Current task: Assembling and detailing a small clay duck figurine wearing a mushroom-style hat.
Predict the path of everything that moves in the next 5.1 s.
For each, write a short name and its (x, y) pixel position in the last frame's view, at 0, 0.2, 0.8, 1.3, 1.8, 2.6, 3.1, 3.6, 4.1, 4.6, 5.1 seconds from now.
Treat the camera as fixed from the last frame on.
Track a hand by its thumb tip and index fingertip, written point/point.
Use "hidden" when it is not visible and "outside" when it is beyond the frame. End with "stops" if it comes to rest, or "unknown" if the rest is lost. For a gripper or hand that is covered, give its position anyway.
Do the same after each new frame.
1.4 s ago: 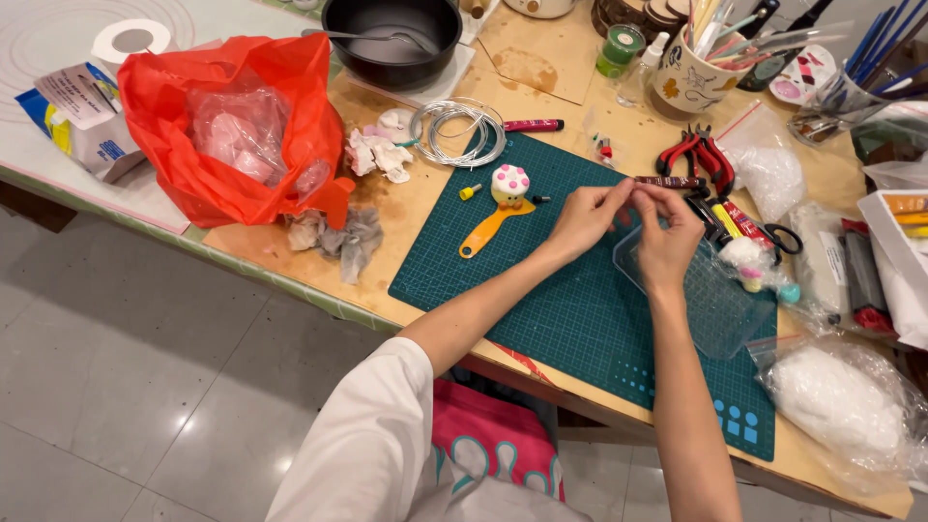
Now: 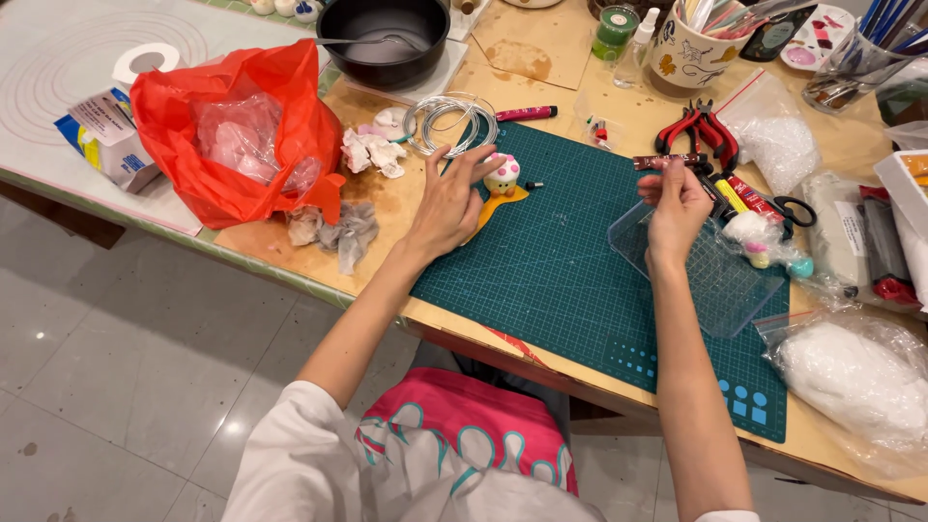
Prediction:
small pink-red lump of clay: (668, 164) (666, 166) (669, 168) (668, 167) (673, 166) (665, 163) (665, 160) (647, 155) (653, 156) (637, 163) (636, 133)
left hand: (472, 191)/(487, 150) (477, 191)/(497, 152) (491, 172)/(507, 130) (490, 161)/(505, 119) (467, 162)/(481, 122) (462, 184)/(475, 148) (566, 160)/(568, 128) (651, 161)/(654, 141) (644, 159)/(650, 151) (641, 167)/(638, 153) (627, 139)/(640, 124)
right hand: (676, 159)/(652, 165) (667, 161)/(654, 162) (669, 163)/(654, 167) (668, 163)/(652, 168) (673, 163)/(667, 148) (665, 160)/(651, 161) (670, 157)/(647, 176) (688, 159)/(652, 159) (662, 166)/(640, 161) (667, 161)/(617, 163) (674, 156)/(629, 153)

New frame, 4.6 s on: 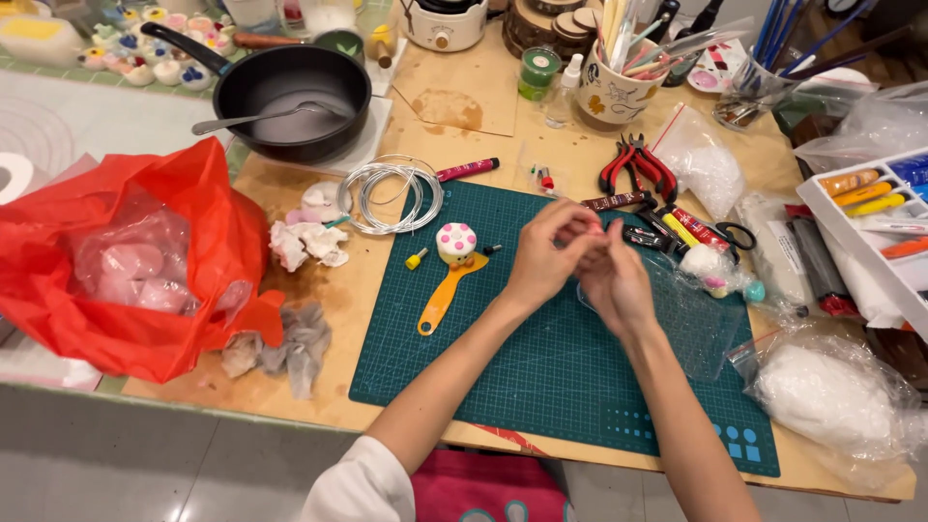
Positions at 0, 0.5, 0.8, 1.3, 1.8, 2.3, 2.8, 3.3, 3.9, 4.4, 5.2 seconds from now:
small pink-red lump of clay: (594, 229) (589, 201) (579, 191) (567, 191) (570, 192) (574, 217) (556, 237) (579, 223) (586, 225) (600, 241) (593, 242)
left hand: (602, 237)/(596, 223) (585, 214)/(594, 194) (560, 192)/(587, 191) (560, 196)/(570, 186) (560, 200)/(569, 189) (568, 214)/(578, 199) (539, 200)/(562, 248) (576, 225)/(591, 249) (572, 213)/(602, 237) (591, 248)/(600, 225) (594, 247)/(596, 225)
right hand: (623, 223)/(573, 226) (628, 218)/(583, 217) (637, 214)/(586, 213) (640, 216)/(580, 213) (647, 215)/(582, 213) (576, 239)/(581, 203) (557, 246)/(553, 221) (577, 234)/(576, 221) (594, 225)/(590, 227) (610, 229)/(594, 192) (614, 226)/(587, 233)

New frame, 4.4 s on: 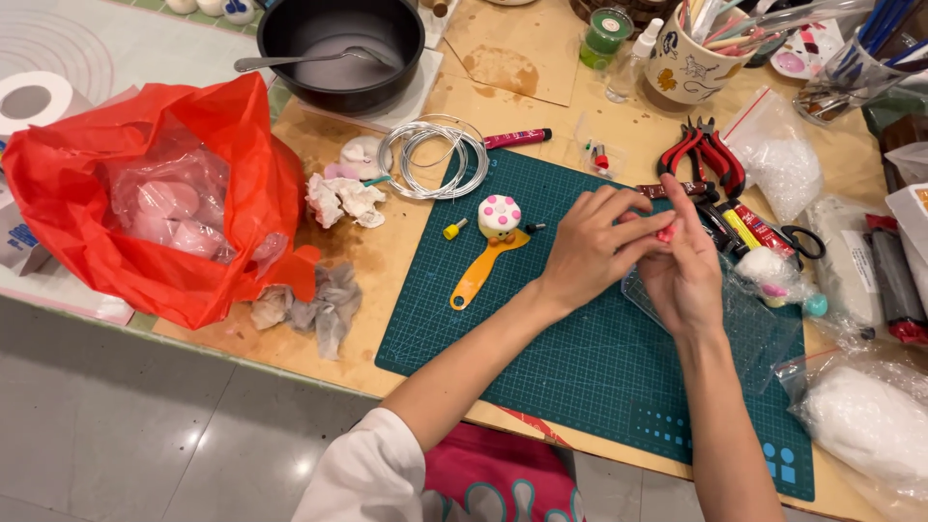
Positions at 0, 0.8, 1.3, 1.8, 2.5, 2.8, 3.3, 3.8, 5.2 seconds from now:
small pink-red lump of clay: (666, 233) (655, 234) (659, 229) (639, 216) (646, 214) (641, 211) (656, 232) (653, 220) (645, 195)
left hand: (656, 241)/(671, 216) (660, 240)/(668, 216) (668, 254)/(677, 199) (638, 207)/(635, 206) (649, 222)/(655, 205) (638, 217)/(651, 200) (656, 261)/(681, 198) (648, 219)/(653, 211) (639, 203)/(650, 187)
right hand: (680, 222)/(664, 179) (679, 219)/(645, 223) (674, 227)/(651, 225) (676, 220)/(617, 215) (691, 217)/(630, 220) (681, 215)/(629, 216) (676, 217)/(642, 229) (660, 224)/(620, 218) (653, 199)/(622, 195)

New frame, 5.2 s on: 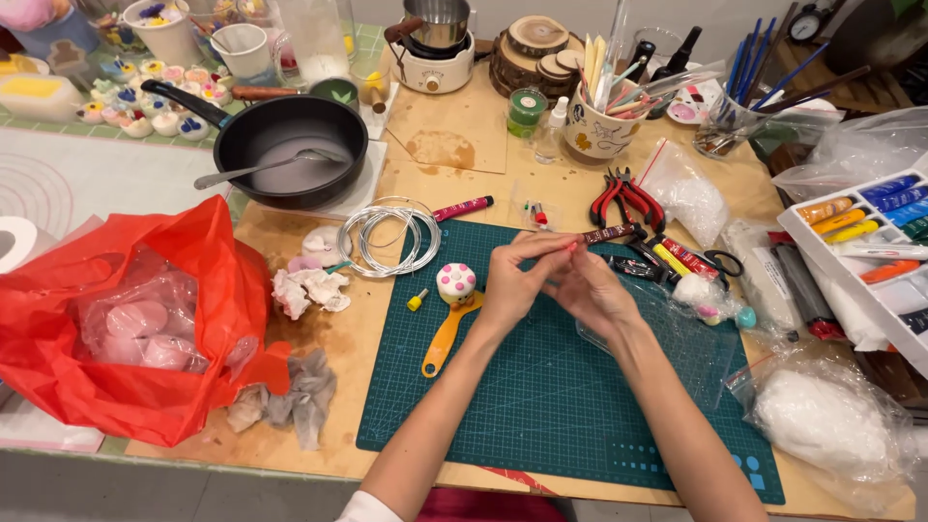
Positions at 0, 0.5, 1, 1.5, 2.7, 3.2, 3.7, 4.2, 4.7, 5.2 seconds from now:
small pink-red lump of clay: (574, 246) (558, 259) (588, 262) hidden (574, 264) (585, 254) (585, 258) (574, 258) (584, 251) (582, 266)
left hand: (568, 255)/(575, 240) (559, 252)/(556, 266) (549, 247)/(591, 269) (564, 258)/(559, 253) (581, 273)/(582, 241) (575, 269)/(581, 250) (581, 266)/(586, 239) (569, 259)/(570, 252) (574, 260)/(593, 252) (568, 256)/(583, 246)
right hand: (584, 248)/(558, 247) (562, 262)/(567, 265) (592, 261)/(589, 251) (590, 263)/(552, 265) (585, 258)/(553, 250) (596, 251)/(573, 236) (587, 261)/(570, 257) (580, 265)/(556, 266) (598, 257)/(572, 251) (598, 258)/(578, 264)

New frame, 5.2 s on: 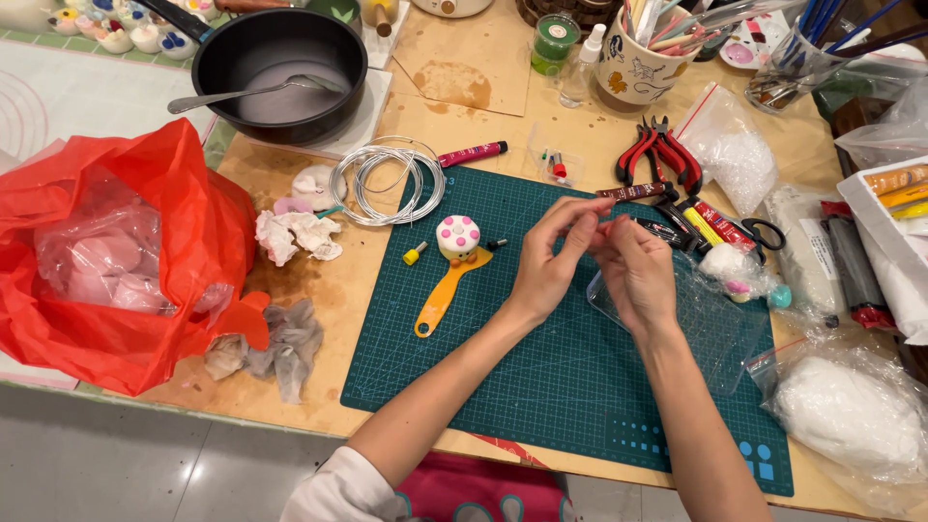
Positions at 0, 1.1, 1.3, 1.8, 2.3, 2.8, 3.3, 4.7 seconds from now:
left hand: (593, 219)/(611, 207) (604, 228)/(614, 204) (609, 239)/(613, 216) (602, 232)/(615, 201) (592, 221)/(582, 214) (605, 235)/(614, 215) (594, 225)/(597, 221) (621, 240)/(600, 205)
right hand: (624, 221)/(601, 226) (632, 215)/(606, 225) (632, 216)/(599, 231) (619, 224)/(599, 214) (609, 222)/(570, 230) (626, 221)/(588, 224) (611, 225)/(572, 236) (634, 214)/(602, 225)

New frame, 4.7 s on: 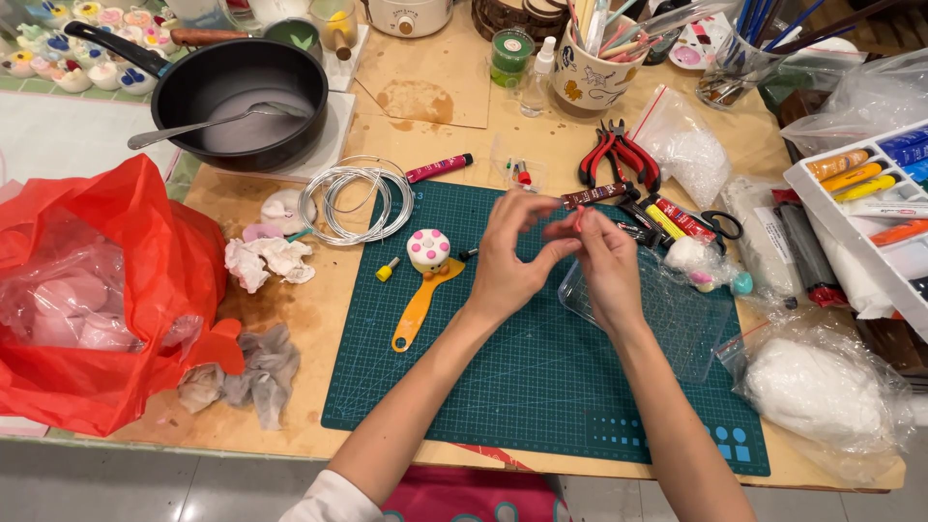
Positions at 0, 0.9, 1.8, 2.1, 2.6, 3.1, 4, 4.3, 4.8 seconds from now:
small pink-red lump of clay: (579, 222) (566, 229) (547, 228) (555, 227) (556, 224) (561, 226) (557, 225) (549, 232) (546, 228)
left hand: (577, 239)/(556, 207) (565, 240)/(567, 215) (541, 217)/(538, 219) (545, 224)/(554, 218) (547, 229)/(557, 214) (552, 229)/(554, 216) (519, 202)/(521, 212) (503, 190)/(518, 212) (511, 209)/(518, 199)
right hand: (591, 214)/(563, 226) (583, 221)/(551, 226) (566, 226)/(530, 232) (566, 231)/(542, 227) (578, 225)/(545, 226) (574, 224)/(557, 214) (564, 227)/(551, 209) (566, 227)/(555, 220) (568, 223)/(554, 218)

